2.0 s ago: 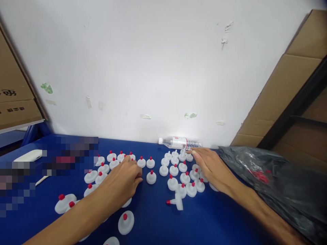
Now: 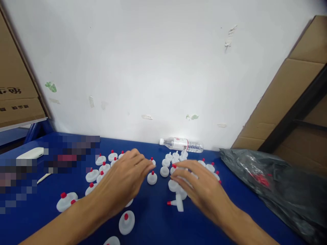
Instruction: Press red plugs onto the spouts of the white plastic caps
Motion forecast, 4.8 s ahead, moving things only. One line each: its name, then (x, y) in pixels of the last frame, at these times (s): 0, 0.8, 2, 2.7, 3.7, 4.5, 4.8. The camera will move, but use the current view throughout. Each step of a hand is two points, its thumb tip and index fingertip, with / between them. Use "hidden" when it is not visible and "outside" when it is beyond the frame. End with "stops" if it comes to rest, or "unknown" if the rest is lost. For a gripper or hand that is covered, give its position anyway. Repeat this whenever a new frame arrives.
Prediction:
white plastic spout cap: (179, 171) (183, 158) hidden hidden hidden hidden hidden
white plastic spout cap: hidden hidden (164, 165) (161, 172) (158, 178) (190, 155) (190, 161)
small red plug: hidden hidden hidden hidden (152, 173) (184, 152) hidden
left hand: (147, 166)/(151, 172) (134, 173)/(137, 180) unknown
right hand: (179, 177)/(173, 175) (186, 159)/(181, 162) (164, 172)/(160, 162) (171, 176)/(161, 184) (166, 184)/(157, 193) (182, 153)/(183, 154) (181, 153)/(182, 155)

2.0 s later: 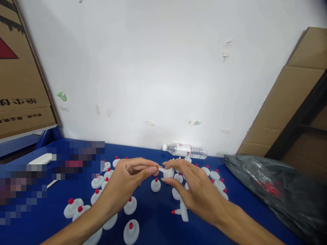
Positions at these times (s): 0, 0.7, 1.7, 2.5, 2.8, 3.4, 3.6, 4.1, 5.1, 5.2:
white plastic spout cap: (168, 172) (165, 179) (162, 185) (195, 162) (194, 168) hidden hidden hidden hidden hidden
white plastic spout cap: hidden hidden hidden hidden hidden (196, 156) (180, 162) (170, 173) (195, 154) (200, 156)
small red plug: hidden hidden (157, 180) (188, 158) hidden hidden hidden hidden hidden hidden
small red plug: hidden hidden hidden hidden hidden hidden (156, 166) (160, 171) (187, 148) hidden
right hand: (168, 179)/(165, 169) (175, 184)/(166, 191) (171, 192)/(161, 201) (186, 160)/(187, 160) (184, 160)/(186, 161) (187, 154)/(187, 153) (180, 163)/(172, 157) (168, 180)/(162, 163) (189, 152)/(185, 152) (191, 152)/(188, 154)

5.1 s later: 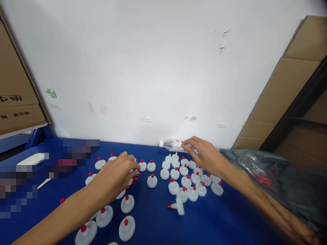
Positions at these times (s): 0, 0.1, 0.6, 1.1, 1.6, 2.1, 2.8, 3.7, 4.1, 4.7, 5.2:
white plastic spout cap: (191, 149) (196, 151) (197, 153) hidden hidden hidden hidden hidden hidden hidden hidden
white plastic spout cap: hidden hidden hidden (182, 161) (177, 161) (165, 173) (165, 173) (177, 158) (182, 166) hidden hidden
small red plug: hidden hidden hidden hidden (151, 164) (154, 170) (157, 170) (170, 159) (176, 160) hidden hidden
left hand: (136, 169)/(138, 175) (134, 174)/(135, 180) (133, 173)/(134, 180) (142, 166)/(144, 168) (152, 162)/(148, 166) (157, 170)/(153, 171) (156, 169)/(158, 174) (137, 174)/(137, 176) (129, 176)/(130, 183) (141, 166)/(143, 171) (149, 165)/(152, 166)
right hand: (185, 147)/(181, 147) (187, 147)/(184, 149) (186, 151)/(187, 155) (180, 154)/(183, 163) (171, 163)/(169, 160) (160, 183)/(159, 170) (160, 181)/(158, 171) (173, 159)/(171, 159) (175, 162)/(176, 163) (176, 156)/(176, 166) (172, 160)/(169, 156)

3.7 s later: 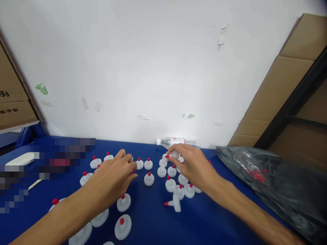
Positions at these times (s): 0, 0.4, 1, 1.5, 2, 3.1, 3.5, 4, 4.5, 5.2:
white plastic spout cap: (174, 156) (179, 163) hidden hidden hidden hidden hidden hidden hidden hidden
white plastic spout cap: hidden hidden hidden (173, 157) (162, 168) (181, 154) (176, 156) hidden hidden hidden
white plastic spout cap: hidden hidden hidden hidden hidden hidden hidden (173, 155) (161, 167) (158, 172)
small red plug: hidden hidden hidden hidden (150, 165) (174, 146) hidden hidden hidden hidden
small red plug: hidden hidden hidden hidden hidden hidden hidden (142, 158) (144, 161) (147, 166)
left hand: (133, 172)/(133, 175) (125, 175)/(126, 182) (137, 164)/(139, 169) (145, 163)/(149, 164) (149, 163)/(151, 165) (134, 168)/(132, 177) (131, 169)/(132, 175) (140, 159)/(143, 158) unknown
right hand: (170, 157)/(168, 156) (172, 160)/(172, 160) (173, 154)/(173, 163) (168, 157)/(166, 154) (160, 174)/(155, 162) (175, 149)/(172, 151) (174, 151)/(175, 160) (168, 155)/(167, 152) (158, 177)/(150, 159) (161, 171)/(141, 162)

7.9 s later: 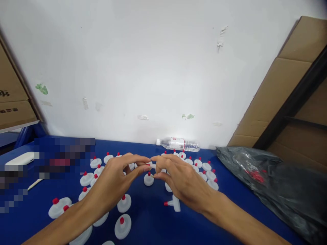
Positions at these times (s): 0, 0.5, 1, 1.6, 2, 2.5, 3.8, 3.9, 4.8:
white plastic spout cap: (160, 167) (155, 167) (160, 159) (159, 163) hidden hidden hidden hidden hidden
white plastic spout cap: (161, 172) (161, 172) (161, 172) (161, 172) (161, 172) (161, 172) (162, 163) (162, 162) (157, 169)
small red plug: (149, 165) (148, 163) (160, 153) (160, 157) hidden hidden hidden hidden hidden
left hand: (148, 165)/(149, 168) (145, 164)/(146, 175) (125, 158)/(115, 167) (131, 164)/(126, 169) (120, 169)/(116, 175) (120, 167)/(119, 175) (140, 170)/(142, 172) (142, 166)/(144, 167) (147, 167)/(150, 170)
right hand: (158, 173)/(154, 175) (158, 172)/(152, 178) (163, 161)/(155, 160) (166, 157)/(160, 160) (162, 163)/(157, 166) (159, 169)/(158, 175) (162, 167)/(155, 160) (162, 168)/(155, 164) (165, 172)/(152, 177)

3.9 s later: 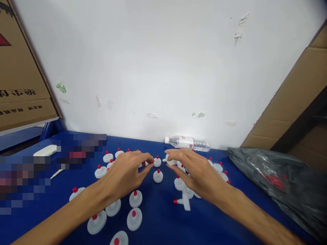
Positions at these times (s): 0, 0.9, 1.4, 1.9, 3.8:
white plastic spout cap: (171, 160) (167, 166) (167, 168) (170, 159) (170, 159)
small red plug: hidden (158, 163) (160, 163) (171, 154) (171, 154)
left hand: (152, 163)/(154, 164) (158, 163)/(160, 167) (159, 162)/(161, 170) (144, 170)/(142, 178) (121, 217)/(121, 175)
right hand: (173, 165)/(166, 161) (176, 170)/(163, 173) (171, 172)/(164, 174) (179, 209)/(175, 194) (194, 169)/(190, 159)

